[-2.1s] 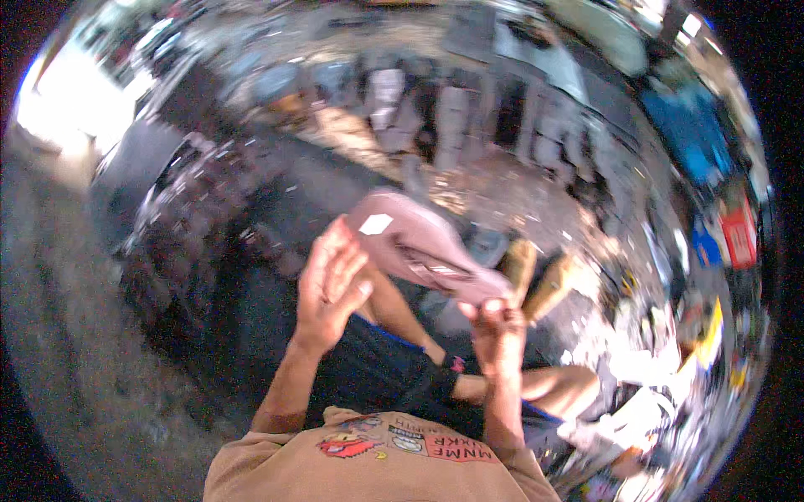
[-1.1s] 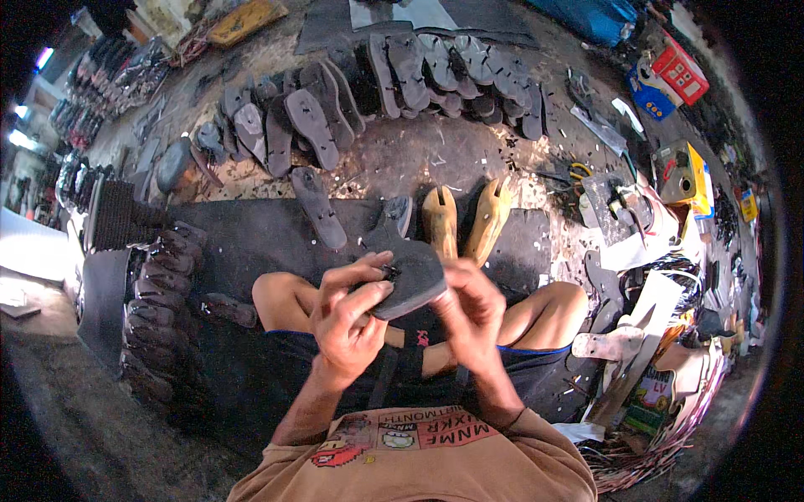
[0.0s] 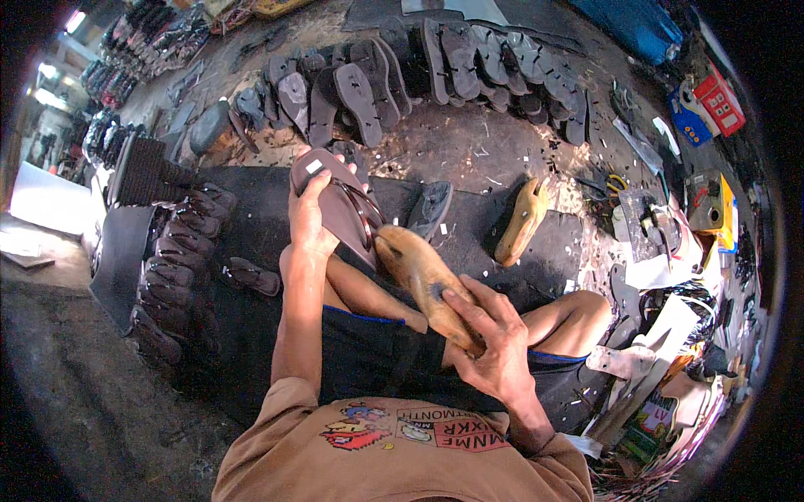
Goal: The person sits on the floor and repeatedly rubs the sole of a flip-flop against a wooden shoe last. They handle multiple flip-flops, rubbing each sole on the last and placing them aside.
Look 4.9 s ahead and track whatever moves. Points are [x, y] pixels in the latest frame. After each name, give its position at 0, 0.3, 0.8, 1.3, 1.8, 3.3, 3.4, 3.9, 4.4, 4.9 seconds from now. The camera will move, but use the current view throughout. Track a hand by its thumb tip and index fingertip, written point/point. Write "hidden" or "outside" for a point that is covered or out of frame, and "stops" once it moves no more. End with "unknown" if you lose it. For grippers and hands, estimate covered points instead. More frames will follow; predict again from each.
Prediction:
brown flip-flop with white sticker: [342, 207] [356, 208] [375, 206] [409, 220] [430, 271] [434, 206] [398, 226] [430, 233] [422, 225] [383, 237]
wooden shoe last with dark smudge: [427, 286] [406, 272] [418, 271] [410, 253] [403, 291] [421, 243] [384, 256] [405, 254] [427, 251] [477, 217]
left hand: [327, 170]/[313, 146] [356, 185]/[337, 151] [380, 188]/[376, 149] [375, 239]/[396, 228] [376, 277]/[414, 272] [379, 255]/[384, 236] [350, 229]/[355, 220] [431, 276]/[396, 235] [400, 251]/[410, 236] [369, 280]/[356, 242]
right hand: [458, 346]/[455, 289] [429, 334]/[442, 282] [429, 330]/[449, 282] [408, 314]/[425, 274] [444, 307]/[418, 311] [407, 311]/[461, 263] [428, 328]/[460, 287] [413, 286]/[440, 267] [417, 292]/[443, 259] [467, 255]/[505, 201]

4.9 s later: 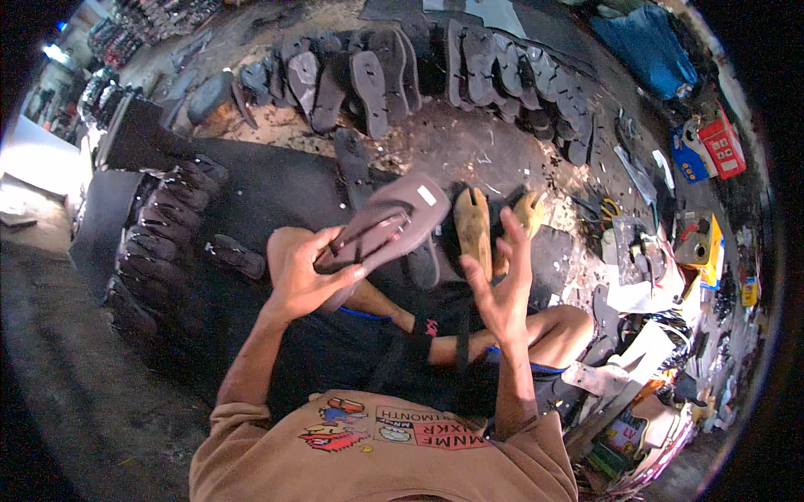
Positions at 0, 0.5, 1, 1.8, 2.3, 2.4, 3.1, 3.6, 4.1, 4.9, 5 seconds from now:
brown flip-flop with white sticker: [383, 232] [310, 249] [134, 232] hidden hidden hidden [145, 225] stops
brown flip-flop with scuffed gray sole: [423, 261] [423, 261] [441, 224] [488, 288] [491, 298] [459, 258] [341, 185] [352, 211] [454, 198] [170, 180] [156, 194]
wooden shoe last with white dot: [524, 221] [524, 221] [524, 221] [524, 221] [524, 221] [524, 221] [445, 278] [503, 234] [532, 225] stops
left hand: [364, 274]/[354, 234] [301, 295]/[291, 273] [154, 227]/[150, 236] [444, 286]/[474, 266] [453, 294]/[467, 282] [440, 261]/[439, 227] [302, 160]/[274, 139] [298, 146]/[303, 123] [379, 226]/[413, 229] [221, 216]/[187, 212] [202, 213]/[169, 210]
right hand: [465, 260]/[510, 212] [413, 294]/[433, 236] [473, 259]/[478, 241] [479, 285]/[493, 259] [467, 303]/[473, 263] [467, 275]/[479, 243] [479, 304]/[471, 287] [506, 257]/[525, 237] [421, 260]/[453, 221] [371, 215]/[386, 191] [370, 215]/[382, 190]

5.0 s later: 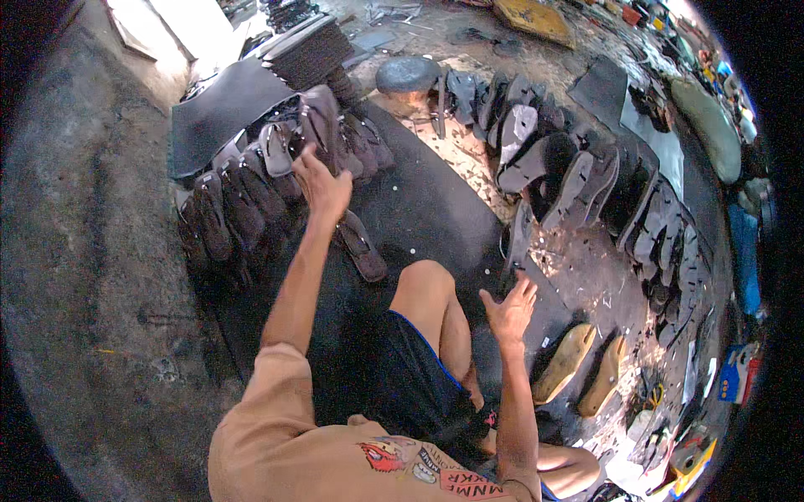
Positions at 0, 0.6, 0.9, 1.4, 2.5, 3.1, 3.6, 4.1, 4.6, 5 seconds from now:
brown flip-flop with dark sole: [516, 241] [540, 314] [565, 382] [563, 407] [519, 272] [533, 299] [541, 328] [522, 373] [542, 356] [537, 388]
wooden shoe last with white dot: [604, 375] [604, 375] [604, 375] [604, 375] [530, 393] [537, 368] [535, 338] [490, 368] [519, 368] [537, 416]
left hand: [356, 179]/[325, 153] [537, 334]/[542, 305] [567, 399]/[580, 392] [545, 412]/[572, 424] [509, 228]/[494, 186] [553, 270]/[555, 231] [524, 296]/[540, 296] [486, 346]/[506, 358] [532, 386]/[529, 348] [506, 394]/[505, 394]
right hand: [503, 288]/[526, 276] [552, 359]/[564, 350] [560, 408]/[576, 401] [573, 428]/[624, 408] [548, 430]/[537, 408] [520, 420]/[554, 396] [514, 385]/[545, 366] [512, 402]/[489, 392] [509, 414]/[525, 391] [525, 458]/[519, 410]

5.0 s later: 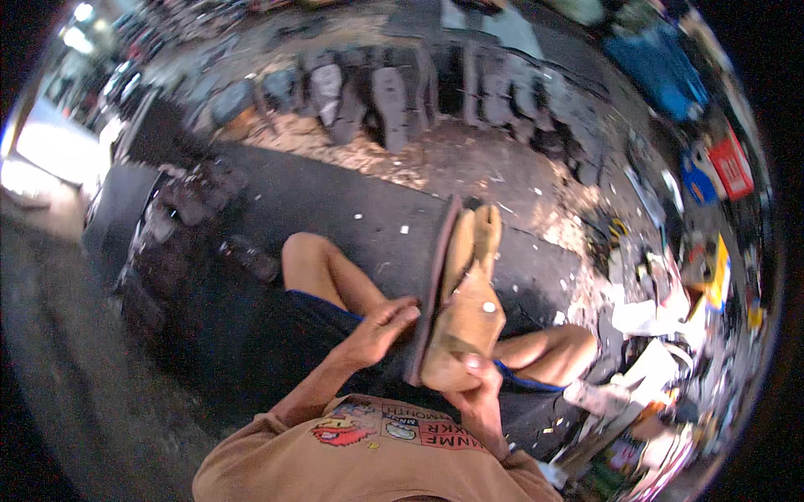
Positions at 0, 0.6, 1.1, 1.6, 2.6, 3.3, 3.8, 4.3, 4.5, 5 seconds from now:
brown flip-flop with dark sole: [433, 289] [410, 241] [405, 244] [395, 252] [146, 241] stops
brown flip-flop with gray sole: [391, 108] [391, 108] [391, 108] [391, 108] [387, 115] [450, 311] [440, 297] [346, 219] [336, 210] [388, 239]
wooden shoe last with dark smudge: [487, 236] [487, 236] [487, 236] [487, 236] [487, 236] [487, 236] [487, 236] [450, 258] [412, 292] [405, 267]
wooden shoe last with white dot: [462, 314] [415, 265] [492, 253] [483, 258] stops
left hand: [412, 310]/[421, 312] [378, 269]/[425, 271] [369, 265]/[418, 250] [368, 311]/[367, 285] [246, 236]/[239, 222] [424, 316]/[435, 294] [397, 302]/[418, 279] [321, 174]/[321, 155] [322, 171]/[314, 151] [378, 210]/[379, 181]
right hand: [463, 359]/[447, 319] [399, 337]/[459, 274] [482, 282]/[503, 254] [438, 269]/[462, 190] [394, 158]/[405, 155] [439, 316]/[453, 284] [434, 297]/[433, 271] [457, 298]/[472, 257] [440, 352]/[440, 299] [411, 318]/[428, 279]

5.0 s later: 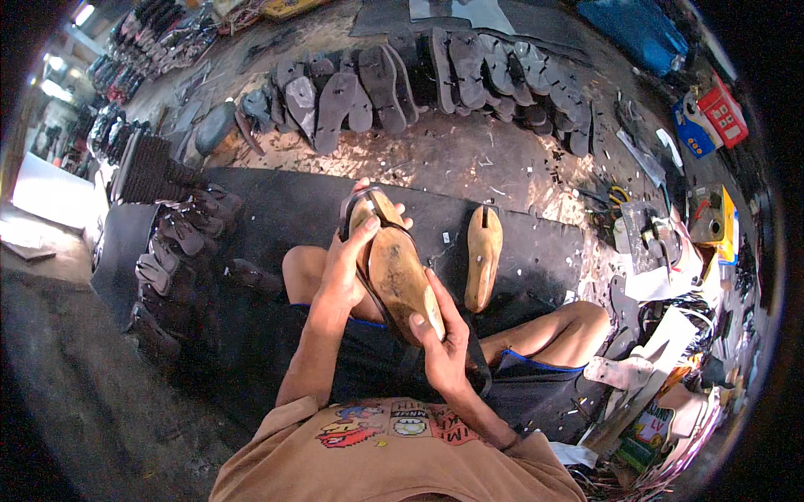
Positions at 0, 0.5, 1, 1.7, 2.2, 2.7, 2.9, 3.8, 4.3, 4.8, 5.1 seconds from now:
brown flip-flop with gray sole: [377, 245] [418, 277] [454, 259] [417, 272] [397, 213] [394, 261] [392, 267] hidden hidden hidden hidden
brown flip-flop with glossy straps: hidden hidden hidden hidden hidden hidden hidden [376, 250] [453, 302] [457, 321] [439, 300]
wooden shoe last with dark smudge: [400, 270] [393, 291] [431, 299] [444, 291] [400, 243] [442, 224] stops
left hand: [367, 215]/[366, 185] [366, 271]/[399, 271] [427, 316]/[424, 270] [408, 314]/[426, 296] [372, 270]/[382, 251] [374, 300]/[358, 265] [360, 309]/[359, 288] [343, 262]/[318, 223] [439, 302]/[444, 271] [455, 327]/[456, 309] [421, 301]/[425, 273]
right hand: [414, 319]/[427, 277] [439, 292]/[424, 287] [430, 325]/[410, 314] [437, 369]/[460, 285] [393, 311]/[446, 251] [423, 268]/[436, 200] [417, 263]/[408, 218] [443, 277]/[446, 263] [465, 308]/[472, 271] [465, 325]/[475, 285] [471, 301]/[474, 266]

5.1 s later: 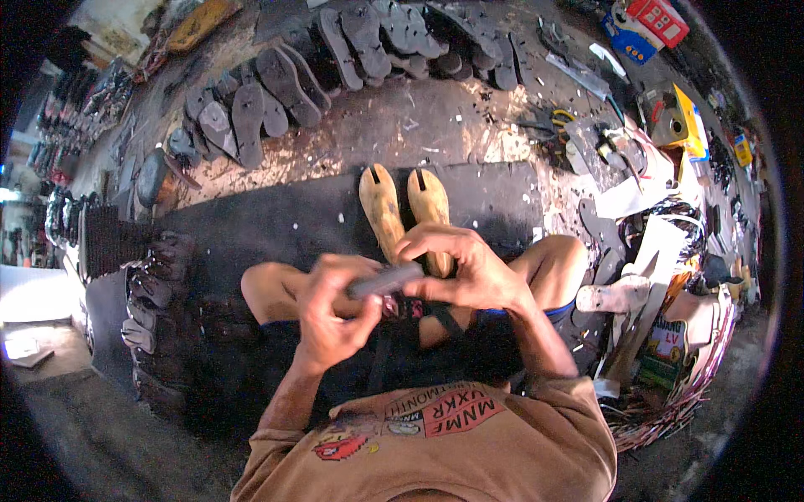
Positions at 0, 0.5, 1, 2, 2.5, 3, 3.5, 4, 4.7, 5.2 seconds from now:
brown flip-flop with glossy straps: [384, 282] [284, 234] [293, 233] [370, 252] [369, 236] [362, 255] [356, 220] [348, 232] [201, 362] hidden
wooden shoe last with white dot: [430, 211] [424, 255] [355, 270] [354, 279] [367, 281] [409, 274] [376, 240] [438, 209] stops
left hand: [365, 288]/[358, 259] [235, 215]/[227, 196] [273, 213]/[263, 181] [304, 263]/[359, 253] [346, 287]/[359, 257] [374, 299]/[391, 286] [346, 265]/[391, 245] [328, 261]/[369, 241] [222, 375]/[221, 375] [275, 291]/[245, 257]
right hand: [421, 272]/[413, 236] [452, 276]/[448, 248] [403, 316]/[401, 271] [395, 269]/[375, 279] [400, 290]/[389, 274] [403, 354]/[425, 255] [383, 308]/[424, 226] [437, 232]/[453, 185] [498, 32]/[507, 21] [392, 274]/[383, 266]

